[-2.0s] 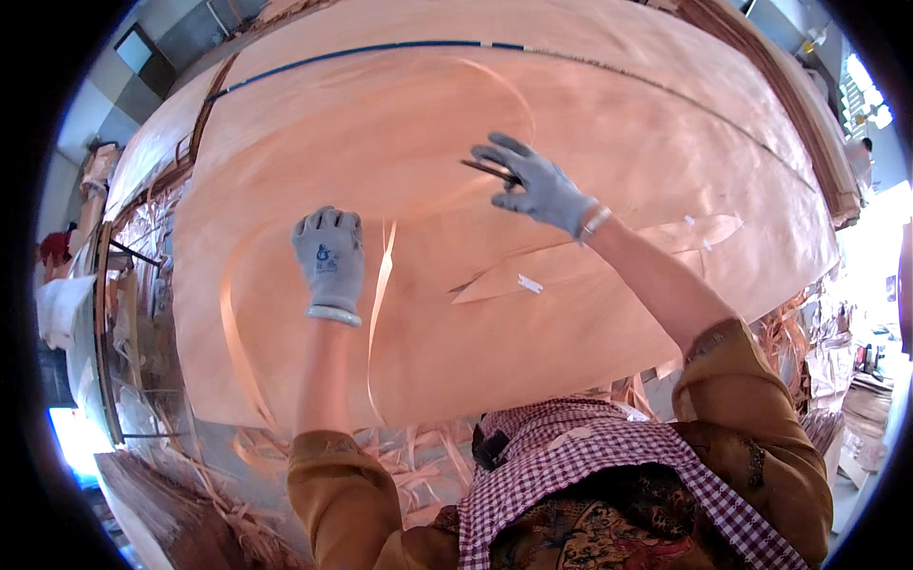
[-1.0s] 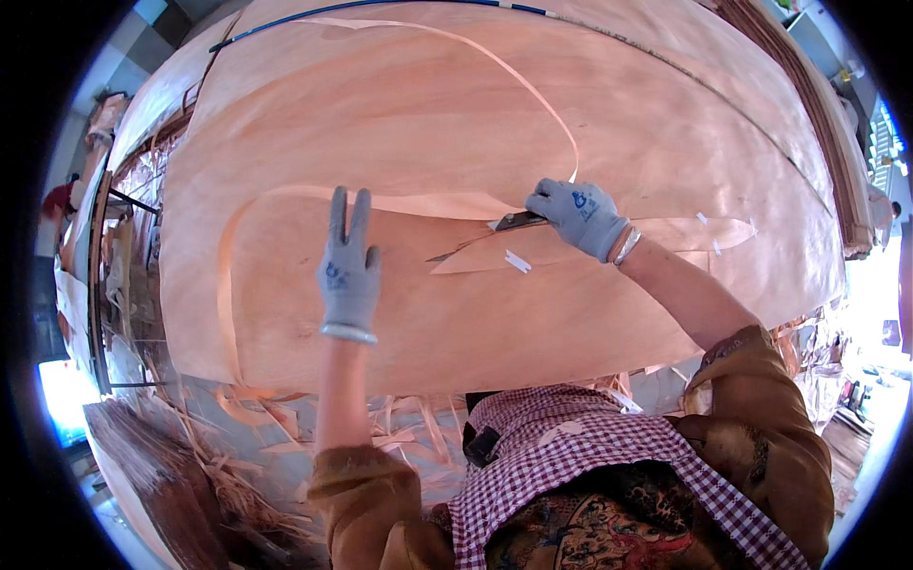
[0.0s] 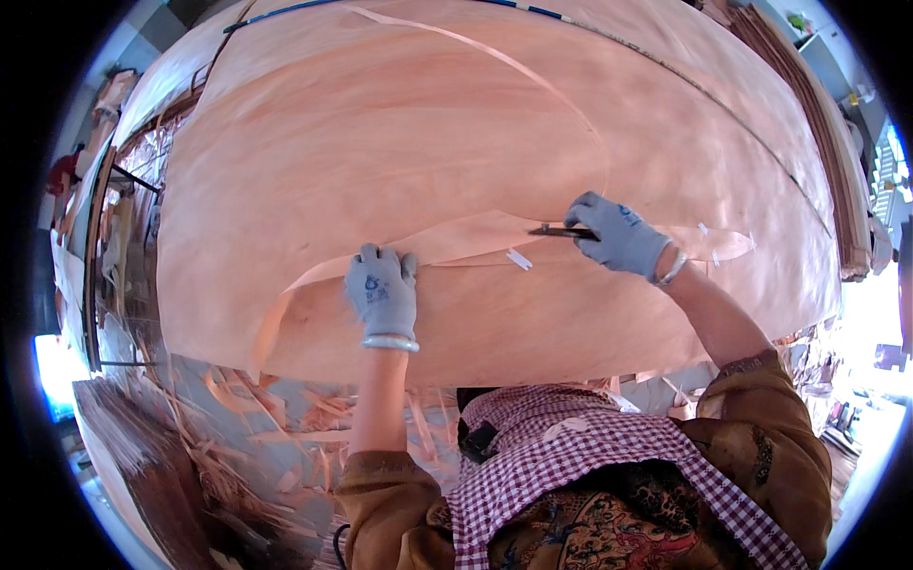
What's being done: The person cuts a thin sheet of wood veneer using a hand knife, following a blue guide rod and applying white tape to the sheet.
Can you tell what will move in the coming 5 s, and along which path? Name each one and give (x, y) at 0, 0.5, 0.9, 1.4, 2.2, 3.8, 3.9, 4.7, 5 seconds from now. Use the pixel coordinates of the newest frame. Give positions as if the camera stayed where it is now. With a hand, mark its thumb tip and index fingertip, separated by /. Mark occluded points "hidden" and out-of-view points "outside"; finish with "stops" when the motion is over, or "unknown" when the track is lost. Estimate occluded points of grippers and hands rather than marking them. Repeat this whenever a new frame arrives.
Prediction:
black hand knife: (562, 231) (532, 232) (539, 248) (495, 228) (491, 250) (560, 261) (561, 259) (467, 175) (486, 208)
long curled veneer strip: (471, 232) (451, 239) (456, 234) (433, 243) (450, 235) (485, 233) (488, 233) (433, 243) (489, 234)
left hand: (401, 260)/(390, 259) (403, 266)/(395, 250) (398, 250)/(389, 240) (398, 258)/(389, 249) (438, 250)/(384, 243) (440, 249)/(385, 239) (440, 248)/(385, 238) (443, 250)/(401, 220) (454, 250)/(409, 224)
right hand: (578, 236)/(571, 226) (543, 232)/(541, 221) (563, 253)/(556, 238) (521, 249)/(527, 245) (531, 259)/(529, 248) (594, 282)/(595, 271) (595, 282)/(597, 270) (464, 226)/(464, 167) (495, 233)/(505, 228)

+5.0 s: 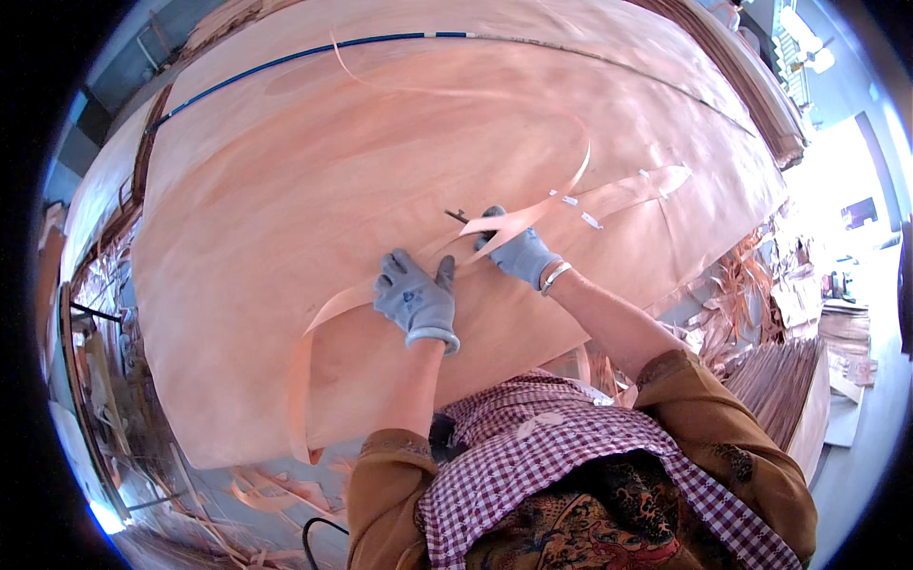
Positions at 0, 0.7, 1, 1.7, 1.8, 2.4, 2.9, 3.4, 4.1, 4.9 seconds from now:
black hand knife: (464, 219) (480, 233) (490, 227) (577, 352) (591, 336) (448, 246) (447, 272) (442, 298) (452, 292) (452, 253)
long curled veneer strip: (488, 232) outside outside hidden hidden hidden hidden hidden hidden hidden
white tape strip: hidden hidden hidden hidden hidden (500, 314) (507, 332) (523, 334) (513, 341) (510, 322)
left hand: (449, 265)/(401, 256) (220, 553)/(228, 550) (277, 508)/(286, 507) (357, 346)/(363, 334) (371, 333)/(375, 323) (404, 315)/(401, 299) (430, 301)/(428, 306) (417, 312)/(437, 321) (404, 323)/(434, 318) (408, 270)/(402, 252)
right hand: (479, 238)/(485, 231) (492, 242)/(498, 232) (501, 237)/(501, 232) (596, 379)/(591, 368) (599, 363)/(594, 358) (445, 267)/(449, 282) (451, 308)/(455, 306) (457, 320)/(459, 313) (463, 324)/(464, 323) (466, 281)/(469, 278)

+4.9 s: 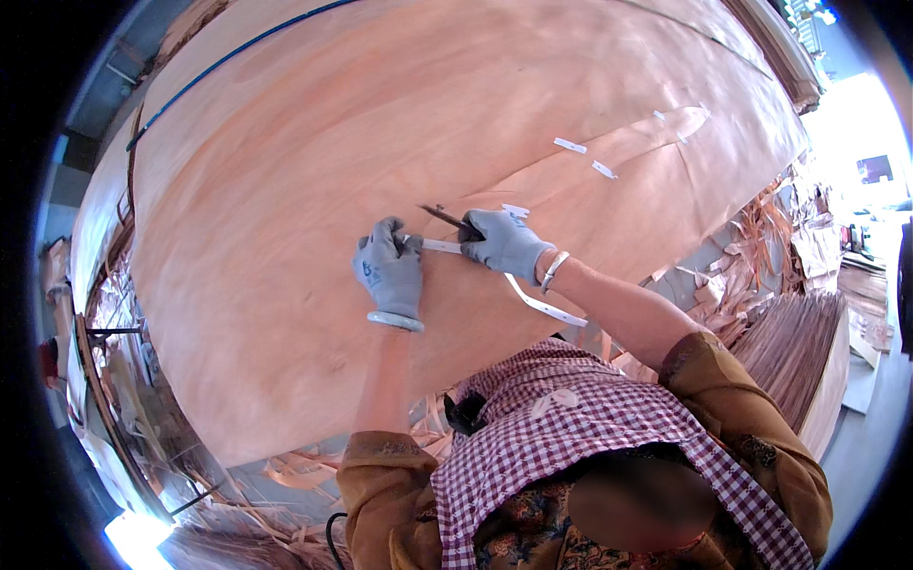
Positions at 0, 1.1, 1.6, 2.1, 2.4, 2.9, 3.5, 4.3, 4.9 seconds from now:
black hand knife: (449, 219) (494, 167) (488, 167) (490, 172) (509, 177) (520, 189) (569, 284) (372, 506) (262, 524)
white tape strip: (519, 291) (544, 256) (543, 251) (541, 256) (552, 255) (558, 261) (561, 302) (392, 518) (283, 537)
left hand: (404, 243)/(394, 225) (469, 262)/(462, 226) (466, 232)/(462, 206) (489, 219)/(486, 190) (491, 221)/(488, 188) (501, 236)/(508, 200) (300, 385)/(300, 371) (425, 525)/(417, 515) (327, 564)/(325, 558)
right hand: (467, 249)/(471, 245) (494, 188)/(504, 193) (497, 192)/(496, 194) (490, 196)/(513, 191) (511, 205)/(529, 203) (528, 218)/(538, 215) (574, 307)/(576, 296) (390, 519)/(384, 510) (281, 538)/(283, 531)

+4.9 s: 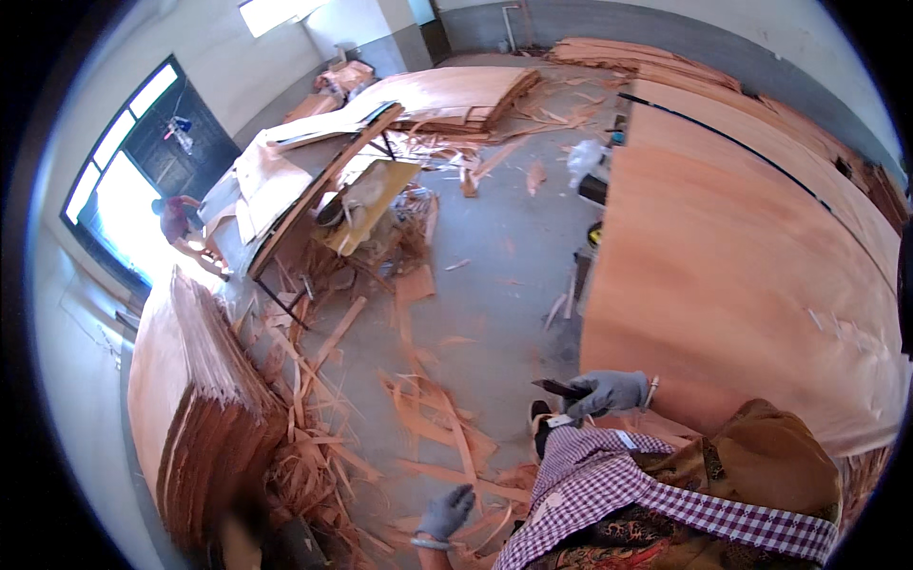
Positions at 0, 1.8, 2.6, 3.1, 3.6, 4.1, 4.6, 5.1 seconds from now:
black hand knife: (561, 389) (596, 184) (570, 200) (563, 241) (463, 252) (480, 226) (488, 237) (521, 252)
large wood veneer sheet: (756, 306) (756, 306) (756, 306) (756, 306) (756, 306) (788, 342) (783, 332) (776, 316)
long blue guide rod: (810, 192) (810, 192) (767, 149) (674, 204) (641, 228) (615, 126) (613, 212) (567, 250)
left hand: (466, 495)/(465, 489) (578, 137)/(587, 136) (624, 126)/(628, 122) (532, 163)/(530, 176) (639, 140)/(643, 143) (652, 190)/(651, 187) (666, 142)/(680, 143) (632, 158)/(643, 163)
right hand: (572, 416)/(566, 416) (570, 193)/(578, 197) (558, 192)/(559, 196) (551, 230)/(555, 235) (464, 242)/(462, 252) (479, 214)/(483, 223) (490, 225)/(484, 236) (522, 239)/(519, 246)

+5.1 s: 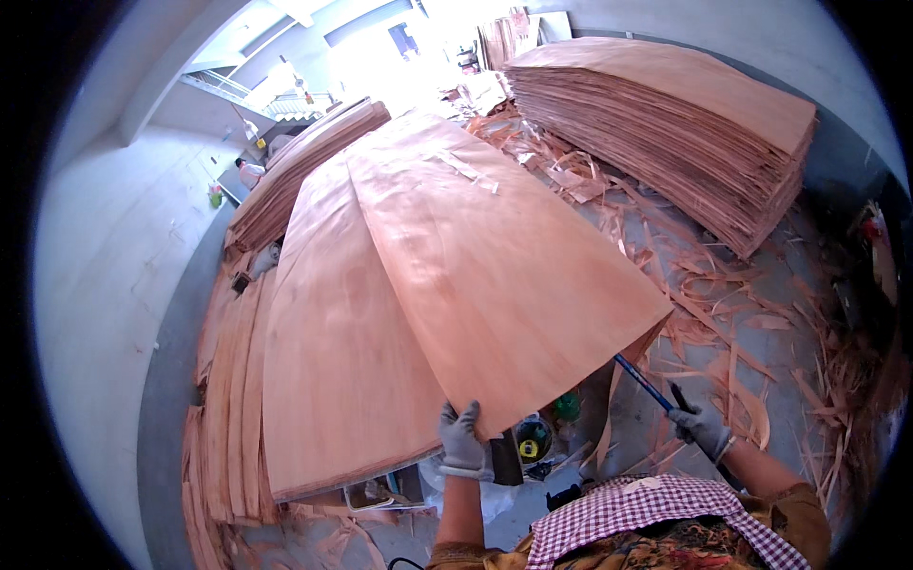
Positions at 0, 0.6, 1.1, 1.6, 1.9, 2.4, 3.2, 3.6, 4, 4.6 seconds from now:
black hand knife: (680, 399) (738, 274) (803, 187) (814, 132) (813, 103) (815, 104) (803, 103) (804, 102) (799, 104) (802, 111)
large wood veneer sheet: (478, 249) (564, 232) (657, 163) (706, 112) (719, 90) (722, 90) (716, 114) (711, 134) (729, 106) (727, 107)
long blue guide rod: (638, 378) (758, 355) (817, 288) (826, 231) (828, 192) (834, 172) (826, 151) (827, 144) (821, 149) hidden
left hand: (473, 405)/(466, 393) (646, 365)/(638, 359) (732, 254)/(727, 253) (750, 161)/(747, 160) (763, 121)/(753, 112) (776, 120)/(769, 113) (781, 119)/(775, 117) (766, 143)/(765, 150) (745, 167)/(740, 171) (776, 169)/(777, 170)
right hand: (671, 413)/(671, 420) (737, 287)/(724, 286) (803, 197)/(796, 198) (811, 138)/(807, 139) (813, 111)/(811, 113) (815, 109)/(813, 110) (804, 108)/(802, 108) (805, 108)/(803, 108) (802, 111)/(799, 109) (804, 115)/(803, 111)

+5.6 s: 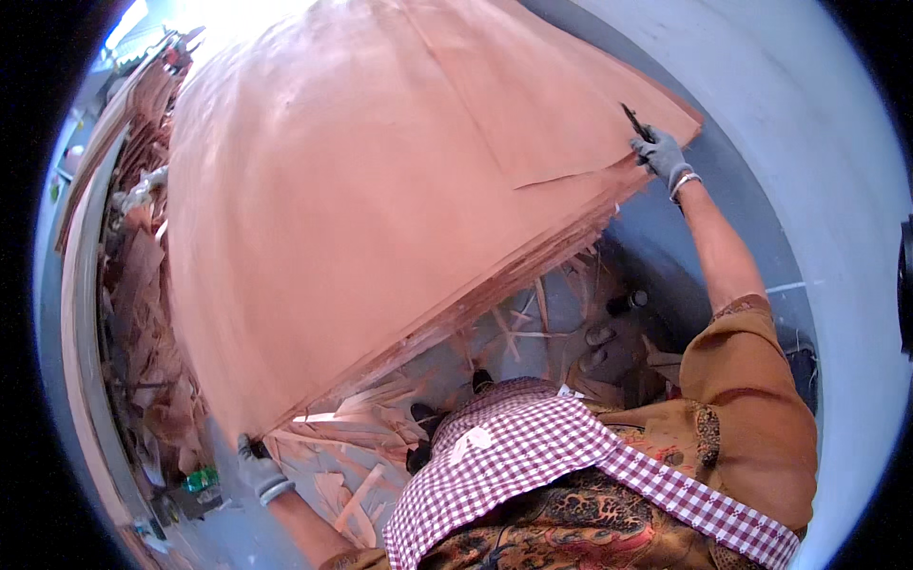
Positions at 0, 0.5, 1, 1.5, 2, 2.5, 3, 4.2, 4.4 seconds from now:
black hand knife: (636, 124) (666, 135) (652, 127) (644, 137) (641, 139) (622, 224) (732, 221) (220, 238) (156, 298)
large wood veneer sheet: (385, 164) (347, 179) (378, 186) (392, 167) (394, 159) (373, 125) (380, 111) (155, 237) (155, 237)
long blue guide rod: hidden hidden hidden hidden hidden (601, 201) (577, 41) (142, 202) (115, 285)
left hand: (248, 439)/(247, 431) (256, 420)/(259, 428) (266, 436)/(260, 433) (232, 447)/(232, 439) (225, 442)/(230, 439) (335, 387)/(304, 347) (352, 380)/(340, 329) (267, 549)/(266, 540) (267, 560)/(264, 548)
right hand: (631, 142)/(633, 133) (662, 146)/(665, 135) (648, 136)/(647, 126) (637, 150)/(640, 140) (634, 152)/(640, 146) (618, 244)/(619, 246) (730, 229)/(736, 228) (228, 268)/(237, 266) (169, 321)/(173, 320)

